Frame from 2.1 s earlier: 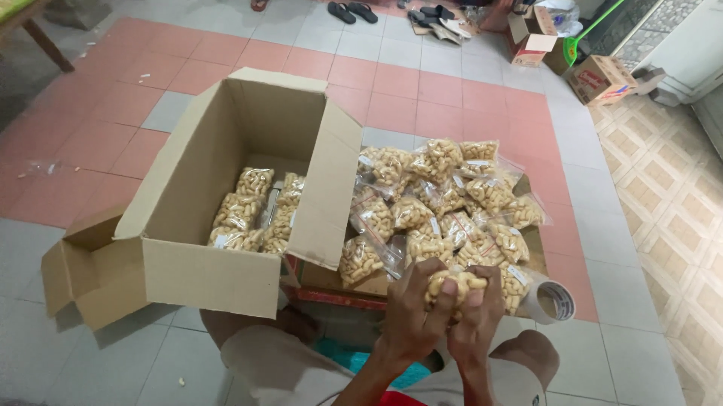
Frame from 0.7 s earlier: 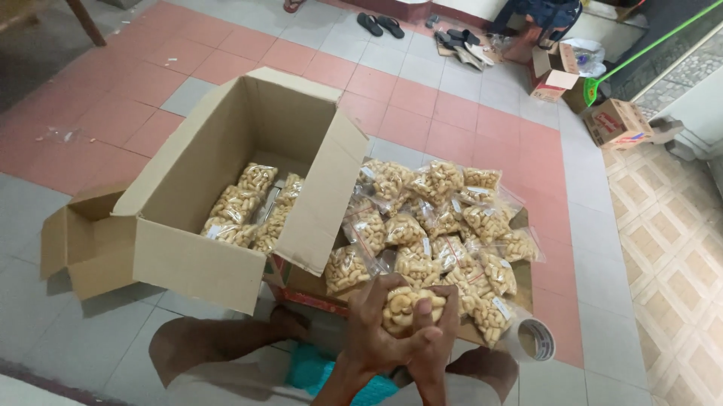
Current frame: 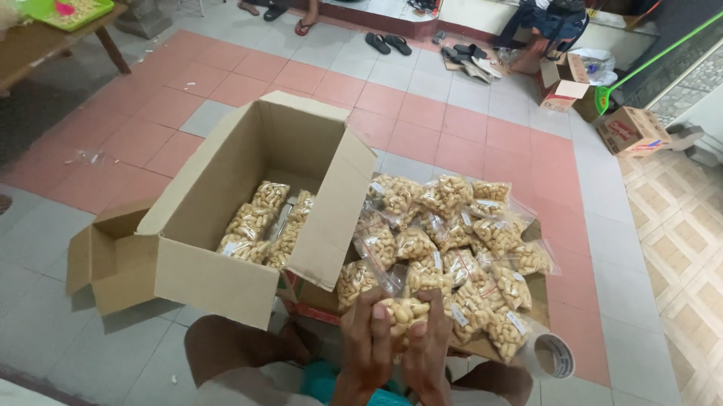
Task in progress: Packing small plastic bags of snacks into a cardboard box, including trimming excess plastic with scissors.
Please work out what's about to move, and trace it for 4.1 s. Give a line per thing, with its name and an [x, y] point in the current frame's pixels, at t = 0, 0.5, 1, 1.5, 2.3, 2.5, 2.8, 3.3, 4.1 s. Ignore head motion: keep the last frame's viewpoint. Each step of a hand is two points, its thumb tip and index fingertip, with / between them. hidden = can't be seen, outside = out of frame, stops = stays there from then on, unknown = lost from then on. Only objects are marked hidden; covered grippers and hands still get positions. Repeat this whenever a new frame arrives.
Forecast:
clear bag of macaroni snacks: [402, 317] [402, 321] [403, 333] [419, 337] [428, 342] [421, 338] [411, 332] [398, 326] [366, 316]
left hand: [379, 307]/[392, 298] [383, 315]/[396, 307] [405, 333]/[400, 319] [387, 316]/[407, 315] [425, 334]/[421, 319] [405, 329]/[411, 314] [386, 317]/[400, 310] [374, 311]/[393, 305] [306, 315]/[333, 282]
right hand: [423, 323]/[412, 302] [408, 318]/[417, 316] [414, 341]/[431, 337] [411, 331]/[431, 328] [461, 357]/[442, 329] [417, 360]/[434, 326] [408, 327]/[423, 322] [435, 317]/[416, 315] [377, 348]/[385, 322]

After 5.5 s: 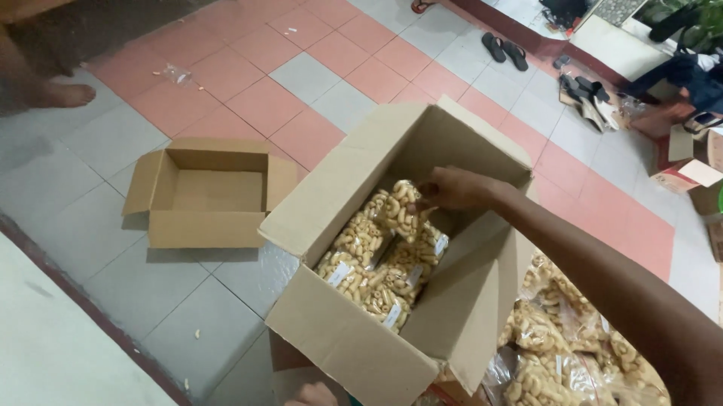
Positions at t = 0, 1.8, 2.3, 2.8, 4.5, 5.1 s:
clear bag of macaroni snacks: [402, 210] [381, 203] [388, 199] [386, 208] stops
clear bag of macaroni snacks: hidden hidden hidden hidden [628, 291] [650, 304]
right hand: [408, 209]/[433, 209] [389, 225]/[383, 176] [398, 197]/[405, 181] [597, 279]/[594, 252] [583, 273]/[618, 250] [638, 293]/[648, 274]

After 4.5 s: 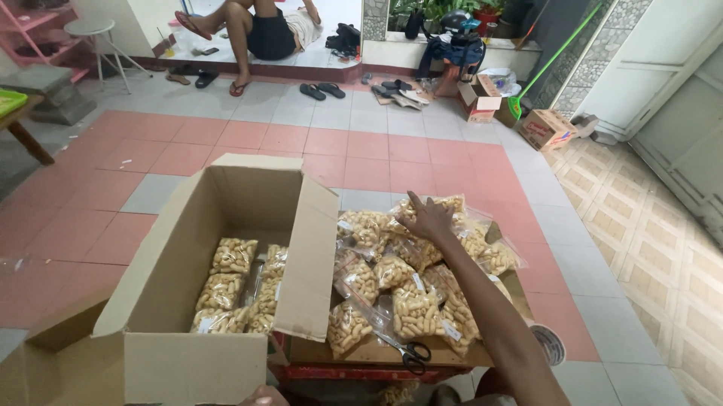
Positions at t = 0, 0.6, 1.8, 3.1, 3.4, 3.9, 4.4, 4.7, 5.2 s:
clear bag of macaroni snacks: [423, 211] [425, 211] [454, 362] [433, 395] [427, 401] outside [443, 404] outside [437, 403]
right hand: [393, 216]/[408, 189] [414, 208]/[420, 193] [434, 365]/[419, 377] [431, 378]/[431, 364] [431, 379]/[429, 373] [441, 391]/[433, 384] [449, 385]/[448, 385] [444, 383]/[438, 368] [441, 382]/[447, 393]

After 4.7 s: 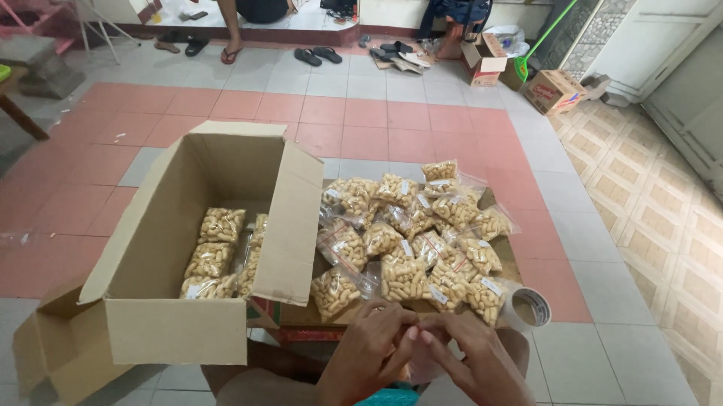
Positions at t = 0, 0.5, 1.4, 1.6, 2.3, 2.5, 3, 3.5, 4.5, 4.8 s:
clear bag of macaroni snacks: [418, 363] [414, 358] [396, 362] [391, 361] [388, 375] [383, 373] [391, 353] [377, 341] [407, 350] [399, 359]
left hand: [417, 328]/[413, 335] [418, 333]/[409, 341] [399, 321]/[388, 335] [395, 323]/[396, 322] [377, 324]/[379, 336] [376, 320]/[390, 324] [398, 320]/[395, 324] [367, 313]/[373, 322] [394, 328]/[390, 335] [398, 328]/[387, 338]
right hand: [422, 339]/[418, 326] [420, 338]/[426, 349] [410, 329]/[414, 323] [404, 324]/[405, 325] [394, 343]/[396, 343] [398, 343]/[397, 345] [397, 335]/[404, 345] [382, 337]/[399, 352] [399, 345]/[397, 321] [403, 338]/[405, 333]

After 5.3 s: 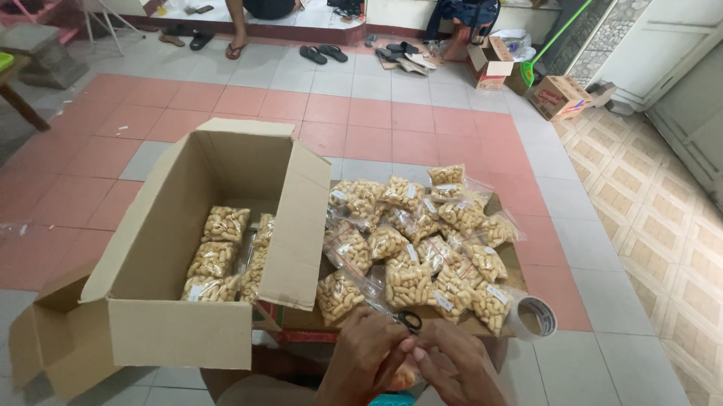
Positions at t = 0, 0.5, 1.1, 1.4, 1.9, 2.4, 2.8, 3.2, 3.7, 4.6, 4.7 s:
clear bag of macaroni snacks: [402, 374] [407, 385] [407, 362] [400, 356] [401, 373] [405, 369] [387, 353] [383, 354] [366, 354] [350, 353] [349, 353]
left hand: [408, 338]/[403, 343] [410, 338]/[394, 351] [404, 326]/[401, 334] [384, 322]/[390, 326] [405, 327]/[393, 341] [404, 326]/[409, 333] [377, 315]/[380, 322] [372, 314]/[374, 324] [351, 313]/[357, 328] [327, 313]/[337, 322] [324, 312]/[336, 320]
right hand: [415, 347]/[411, 346] [413, 347]/[430, 361] [413, 334]/[421, 346] [401, 335]/[392, 332] [408, 340]/[415, 344] [413, 333]/[420, 347] [388, 335]/[397, 349] [386, 343]/[379, 344] [376, 351]/[398, 368] [366, 358]/[385, 374] [365, 361]/[385, 374]

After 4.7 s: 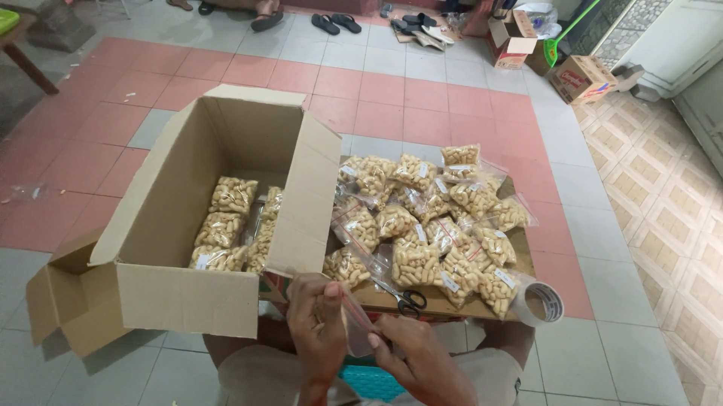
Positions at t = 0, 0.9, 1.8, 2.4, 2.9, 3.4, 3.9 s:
clear bag of macaroni snacks: [355, 328] [344, 325] [395, 344] [422, 332] [432, 335] [413, 331] [400, 324]
left hand: [331, 287]/[342, 296] [319, 287]/[327, 298] [390, 309]/[392, 308] [429, 354]/[419, 297] [437, 366]/[428, 306] [418, 347]/[404, 314] [385, 319]/[380, 321]
right hand: [370, 337]/[390, 350] [368, 344]/[384, 356] [401, 324]/[391, 313] [449, 308]/[459, 308] [421, 267]/[435, 273] [391, 285]/[400, 298] [378, 302]/[381, 294]

